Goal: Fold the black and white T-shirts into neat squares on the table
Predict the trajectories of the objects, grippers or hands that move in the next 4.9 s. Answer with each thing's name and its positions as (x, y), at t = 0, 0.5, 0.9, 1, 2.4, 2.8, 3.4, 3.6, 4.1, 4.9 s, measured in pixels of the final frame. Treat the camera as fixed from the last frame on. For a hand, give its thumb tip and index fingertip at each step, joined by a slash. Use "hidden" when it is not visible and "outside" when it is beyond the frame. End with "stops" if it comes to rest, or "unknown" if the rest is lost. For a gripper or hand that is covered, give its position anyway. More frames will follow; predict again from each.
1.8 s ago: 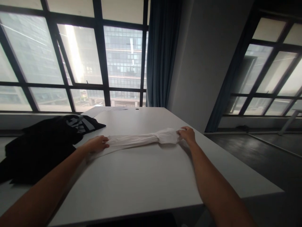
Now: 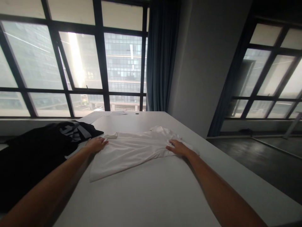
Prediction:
white T-shirt: (138, 148) (142, 149) (146, 151) (145, 152) (139, 162) (138, 155) (139, 144) (140, 145) (143, 148) (143, 150)
left hand: (106, 141)/(105, 141) (120, 151)/(119, 148) (107, 167)/(105, 166) (105, 164)/(101, 166) (113, 142)/(112, 138) (117, 137)/(115, 134) (118, 151)/(118, 146) (108, 164)/(111, 156) (96, 167)/(94, 168) (94, 168)/(92, 168)
right hand: (167, 147)/(168, 142) (173, 139)/(178, 142) (183, 145)/(188, 149) (185, 154)/(191, 155) (159, 144)/(161, 139) unknown

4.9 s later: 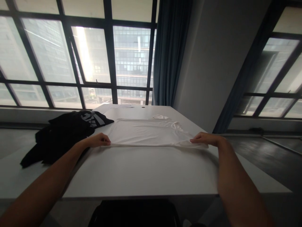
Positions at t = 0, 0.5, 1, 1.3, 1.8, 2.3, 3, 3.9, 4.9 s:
white T-shirt: (149, 134) (149, 133) (150, 134) (150, 133) (146, 138) (146, 139) (142, 143) (144, 132) (145, 130)
left hand: (110, 145)/(108, 146) (112, 144)/(108, 146) (113, 148)/(112, 147) (113, 146)/(112, 147) (104, 155)/(103, 154) (113, 142)/(113, 136) (122, 127)/(120, 124) (125, 130)/(125, 129) (107, 138)/(106, 141)
right hand: (189, 141)/(198, 146) (193, 143)/(199, 143) (186, 145)/(197, 148) (185, 137)/(190, 143) (182, 145)/(183, 142) (176, 143)/(176, 136) (160, 127)/(164, 124) (165, 131)/(165, 126) (185, 141)/(186, 142)

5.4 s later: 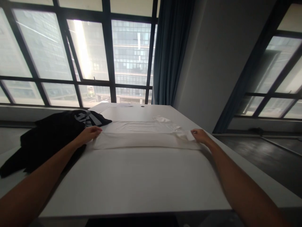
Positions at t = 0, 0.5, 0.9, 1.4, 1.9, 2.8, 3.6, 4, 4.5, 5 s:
white T-shirt: (146, 135) (146, 135) (145, 136) (145, 140) (144, 142) (143, 141) (143, 141) (142, 141) (144, 139) (143, 146)
left hand: (102, 136)/(101, 136) (103, 142)/(103, 139) (104, 137)/(104, 132) (98, 151)/(103, 142) (103, 147)/(102, 147) (107, 144)/(105, 143) (106, 142)/(104, 143) (105, 134)/(103, 135) (117, 149)/(119, 142) (112, 140)/(112, 140)
right hand: (189, 136)/(190, 138) (188, 142)/(186, 137) (189, 143)/(187, 136) (196, 151)/(189, 143) (184, 137)/(185, 138) (175, 138)/(174, 135) (181, 133)/(182, 133) (180, 130)/(182, 127) (173, 141)/(174, 136) (173, 135)/(176, 134)

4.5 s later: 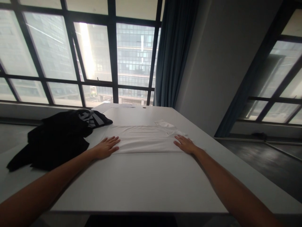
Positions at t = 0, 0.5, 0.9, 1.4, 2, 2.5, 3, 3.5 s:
white T-shirt: (145, 139) (144, 146) (139, 149) (143, 140) (145, 142) (145, 142) (145, 135) (147, 135)
left hand: (119, 147)/(121, 140) (114, 138)/(114, 138) (112, 132)/(112, 131) (111, 129)/(112, 127) (104, 135)/(106, 136) (108, 147)/(109, 140) (108, 138)/(107, 135) (104, 134)/(103, 135)
right hand: (174, 141)/(175, 136) (174, 135)/(177, 135) (165, 127)/(163, 124) (178, 127)/(176, 125) (183, 135)/(182, 135) (182, 148)/(181, 142) (183, 138)/(185, 135) (192, 137)/(191, 137)

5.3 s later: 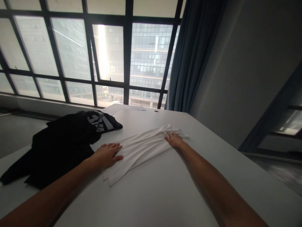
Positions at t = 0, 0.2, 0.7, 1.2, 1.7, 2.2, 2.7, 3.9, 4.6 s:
white T-shirt: (143, 147) (140, 146) (158, 153) (167, 159) (175, 167) (173, 166) (176, 173) (158, 167) (158, 162)
left hand: (122, 157)/(122, 148) (122, 156)/(122, 146) (143, 173)/(146, 171) (152, 185)/(152, 176) (167, 222)/(171, 197) (172, 208)/(172, 207) (171, 204)/(171, 200) (153, 132)/(154, 131) (149, 125)/(148, 125)

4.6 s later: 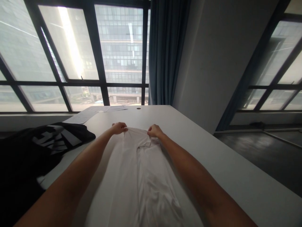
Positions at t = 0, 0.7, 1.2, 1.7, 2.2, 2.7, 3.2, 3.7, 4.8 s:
white T-shirt: (141, 170) (139, 180) (139, 167) (139, 164) (139, 176) (134, 195) (132, 211) (135, 166) (136, 190)
left hand: (127, 129)/(126, 129) (136, 147)/(133, 140) (131, 132)/(131, 125) (135, 155)/(134, 146) (124, 205)/(129, 189) outside outside (118, 188)/(118, 168) outside/(120, 212)
right hand: (149, 134)/(148, 132) (140, 152)/(145, 145) (139, 136)/(144, 132) (138, 152)/(142, 144) (160, 179)/(154, 172) (180, 221)/(164, 213) outside/(168, 224) (157, 171)/(158, 157) outside/(159, 193)

